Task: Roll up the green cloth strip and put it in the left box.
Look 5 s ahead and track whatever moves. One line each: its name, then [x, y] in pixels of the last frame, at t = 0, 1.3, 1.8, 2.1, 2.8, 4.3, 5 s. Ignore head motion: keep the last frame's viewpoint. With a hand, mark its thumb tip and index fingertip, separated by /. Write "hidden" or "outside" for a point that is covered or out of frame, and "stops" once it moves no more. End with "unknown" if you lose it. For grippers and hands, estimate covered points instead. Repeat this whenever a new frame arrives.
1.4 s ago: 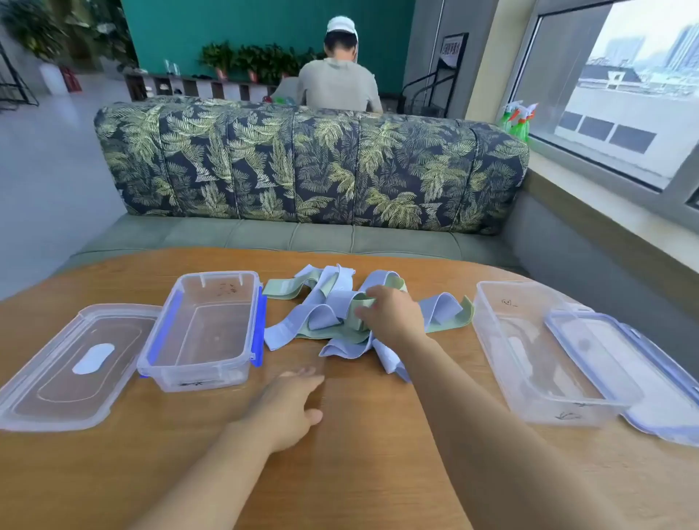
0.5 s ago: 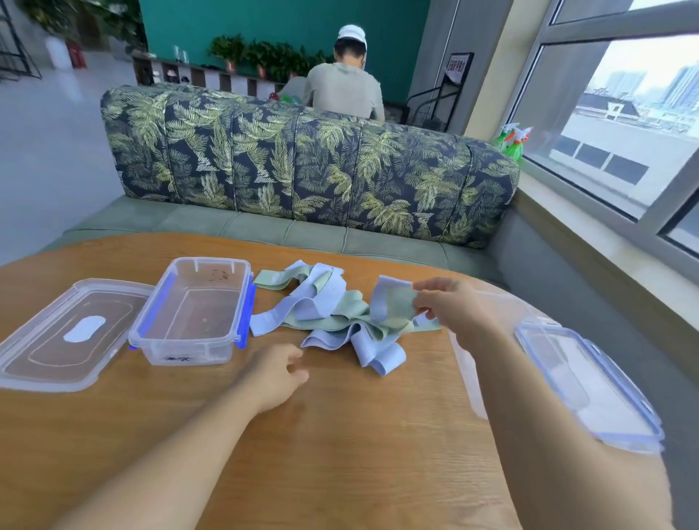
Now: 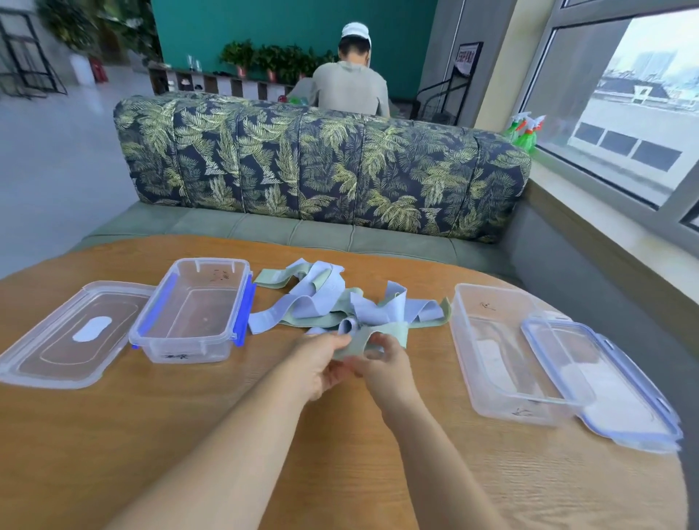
green cloth strip: [374, 335] [331, 250] [314, 236] [325, 253] [303, 379] [293, 438] [293, 438]
light blue cloth strip: [366, 322] [366, 322] [366, 322] [366, 322] [366, 322] [331, 347] [386, 326]
left hand: [354, 337]/[353, 338] [332, 180]/[351, 176] [335, 148]/[355, 146] [337, 163]/[359, 161] [303, 438]/[317, 442] [286, 418]/[293, 411] [291, 465]/[302, 396]
right hand: [345, 364]/[360, 343] [368, 282]/[357, 287] [347, 254]/[323, 289] [302, 296]/[302, 313] [306, 339]/[301, 336] [342, 360]/[333, 344] [367, 354]/[370, 339]

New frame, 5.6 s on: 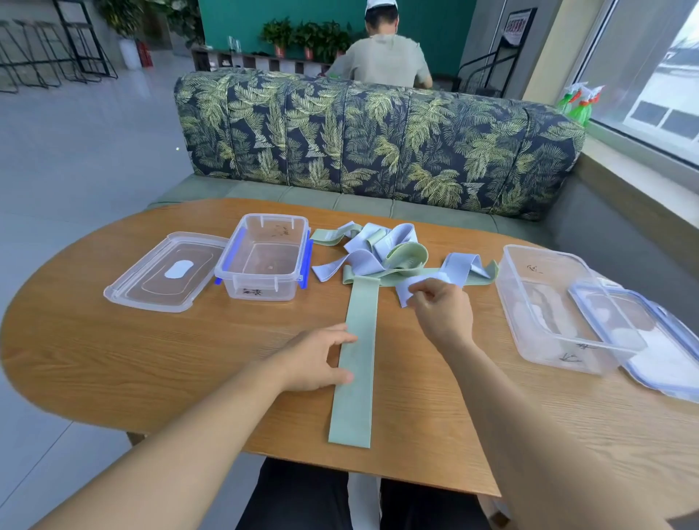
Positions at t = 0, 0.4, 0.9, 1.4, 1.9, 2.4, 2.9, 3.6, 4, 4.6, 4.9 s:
left hand: [351, 376]/[358, 333] [352, 397]/[353, 346] [360, 420]/[365, 357] [364, 422]/[365, 357] [344, 415]/[341, 413] [352, 436]/[353, 435] [357, 447]/[351, 442] [359, 420]/[353, 430] [360, 420]/[350, 426] [364, 432]/[347, 431] [350, 445]/[346, 452]
right hand: [421, 295]/[406, 291] [388, 354]/[380, 344] [390, 389]/[381, 361] [393, 392]/[380, 361] [378, 402]/[371, 399] [361, 443]/[358, 445] [359, 439]/[358, 441] [366, 431]/[374, 443] [365, 432]/[390, 442] [367, 443]/[388, 440] [366, 444]/[387, 439]

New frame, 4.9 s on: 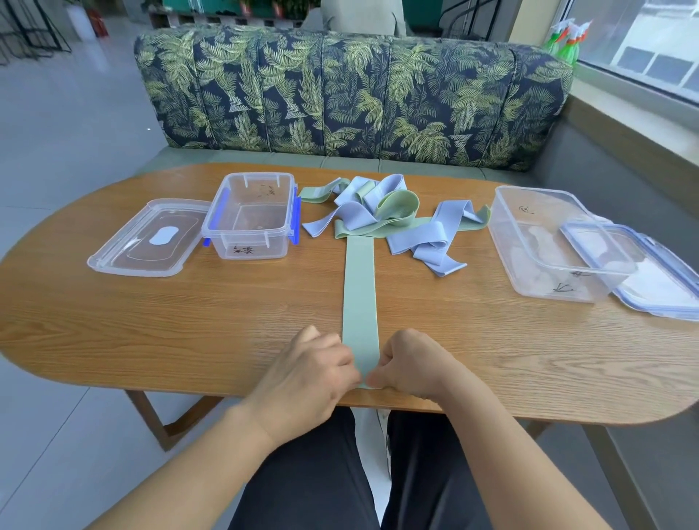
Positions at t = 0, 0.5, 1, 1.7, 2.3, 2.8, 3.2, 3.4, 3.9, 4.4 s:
left hand: [355, 384]/[351, 390] [363, 377]/[355, 383] [365, 373]/[358, 379] [369, 358]/[354, 367] [368, 374]/[356, 371] [365, 371]/[354, 373] [364, 365]/[355, 369] [363, 364]/[355, 367] [365, 356]/[358, 365] [362, 359]/[357, 372]
right hand: [371, 382]/[390, 375] [378, 377]/[375, 376] [373, 380]/[373, 378] [379, 380]/[392, 380] [381, 378]/[391, 368] [380, 377]/[393, 368] [381, 376]/[391, 369] [380, 377]/[393, 370] [375, 366]/[371, 369] [377, 364]/[377, 374]

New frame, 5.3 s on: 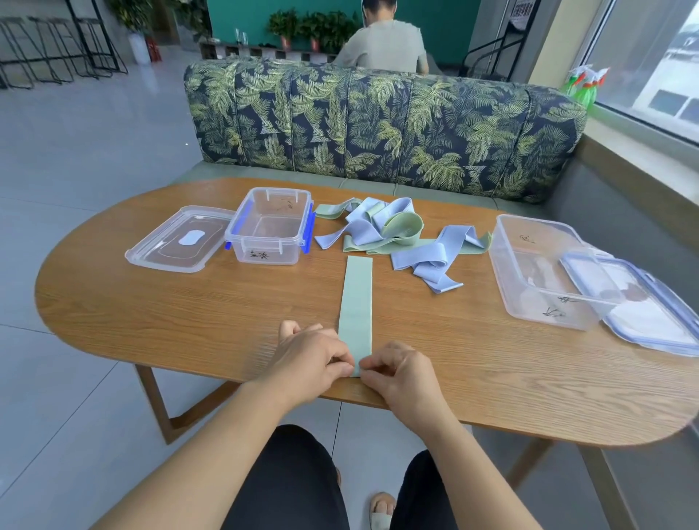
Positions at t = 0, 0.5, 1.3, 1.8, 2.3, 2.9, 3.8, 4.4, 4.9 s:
left hand: [358, 357]/[354, 361] [348, 360]/[352, 358] [353, 360]/[355, 361] [352, 366]/[357, 355] [352, 371]/[355, 368] [346, 371]/[351, 358] [352, 352]/[355, 355] [358, 349]/[362, 342] [358, 350]/[361, 344]
right hand: [361, 373]/[357, 367] [363, 357]/[357, 356] [367, 366]/[367, 367] [372, 365]/[369, 365] [369, 368]/[369, 369] [367, 368]/[365, 364] [375, 356]/[376, 364] [387, 347]/[364, 343] [386, 326]/[367, 316]

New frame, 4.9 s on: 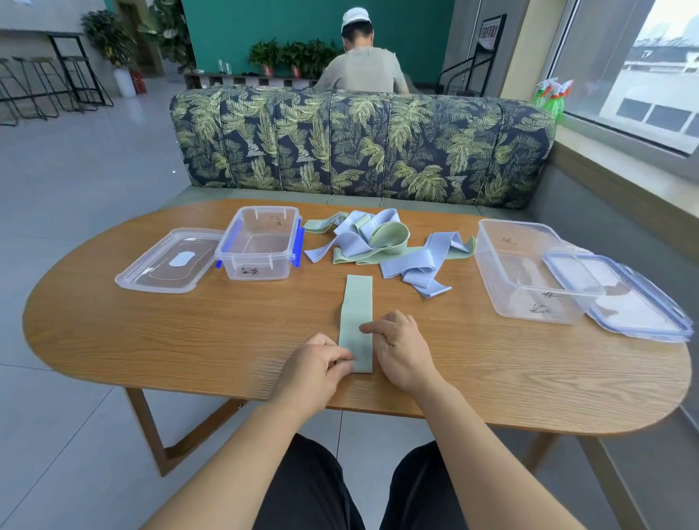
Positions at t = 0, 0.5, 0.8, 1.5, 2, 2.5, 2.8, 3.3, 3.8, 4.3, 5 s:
green cloth strip: [356, 323] [357, 323] [357, 324] [358, 324] [358, 323] [358, 320] [358, 318] [359, 315] [358, 314] [366, 342] [366, 339]
left hand: [352, 358]/[355, 351] [350, 361]/[354, 351] [350, 361]/[353, 351] [350, 359]/[354, 352] [354, 362]/[355, 353] [346, 350]/[353, 349] [346, 343]/[353, 344] [346, 343]/[354, 335] [342, 346]/[350, 333] [349, 377]/[357, 362] [354, 363]/[364, 357]
right hand: [379, 332]/[360, 324] [375, 320]/[363, 314] [376, 323]/[373, 312] [393, 331]/[374, 324] [359, 362]/[360, 355] [367, 346]/[360, 341] [369, 351]/[366, 343] [377, 345]/[375, 333] [371, 340]/[370, 335] [380, 374]/[378, 370] [398, 363]/[388, 356]

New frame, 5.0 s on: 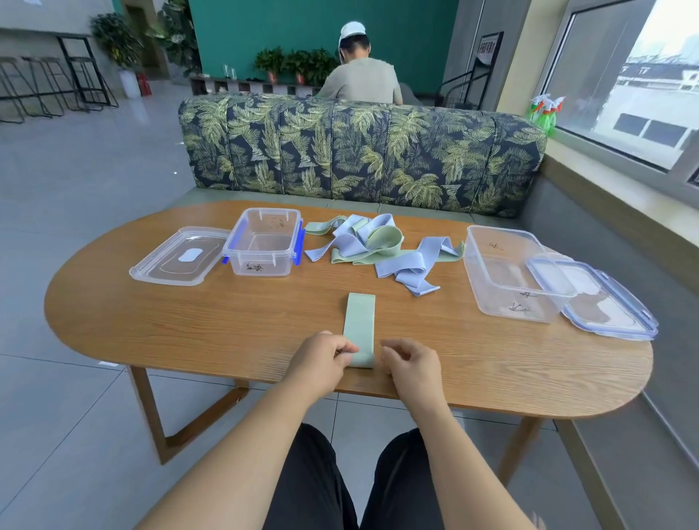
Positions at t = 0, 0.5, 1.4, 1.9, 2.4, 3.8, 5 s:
green cloth strip: [359, 330] [359, 328] [358, 324] [359, 321] [359, 319] [363, 329] [369, 344]
left hand: [349, 351]/[357, 346] [345, 351]/[350, 337] [341, 341]/[337, 332] [347, 330]/[346, 338] [341, 332]/[345, 344] [350, 339]/[347, 330] [354, 342]/[355, 335]
right hand: [387, 351]/[379, 344] [375, 347]/[363, 344] [370, 346]/[369, 350] [372, 339]/[377, 354] [371, 328]/[377, 346] [376, 331]/[386, 357] [380, 337]/[390, 359]

